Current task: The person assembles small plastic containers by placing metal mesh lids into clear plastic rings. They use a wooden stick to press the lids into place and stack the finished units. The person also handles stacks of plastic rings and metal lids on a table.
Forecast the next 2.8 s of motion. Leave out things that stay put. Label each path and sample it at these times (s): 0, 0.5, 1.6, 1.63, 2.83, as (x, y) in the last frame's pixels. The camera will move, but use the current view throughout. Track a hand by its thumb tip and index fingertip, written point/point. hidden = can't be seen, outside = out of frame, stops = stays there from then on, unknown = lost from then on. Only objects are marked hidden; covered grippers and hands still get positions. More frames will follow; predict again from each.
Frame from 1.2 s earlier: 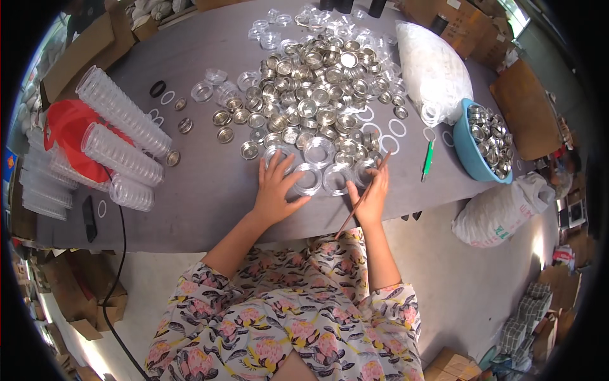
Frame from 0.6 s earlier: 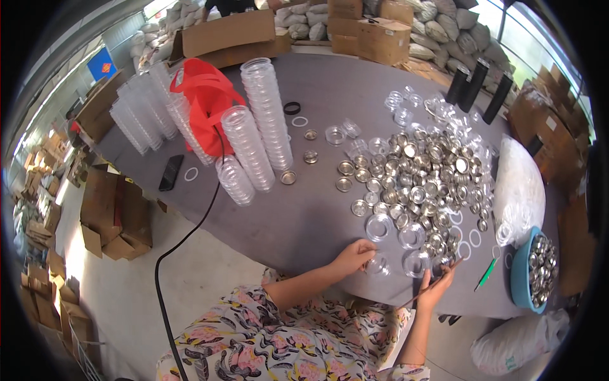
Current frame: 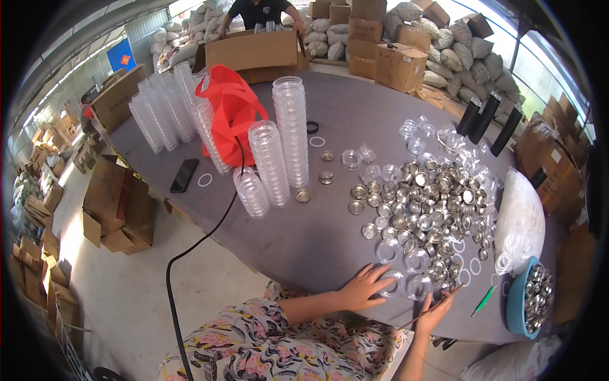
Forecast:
thin wooden stick: hidden hidden (429, 308) (430, 309) (426, 322)
left hand: (382, 298)/(392, 276) (381, 296)/(388, 274) (379, 301)/(387, 277) (379, 301)/(387, 278) (371, 179)/(374, 163)

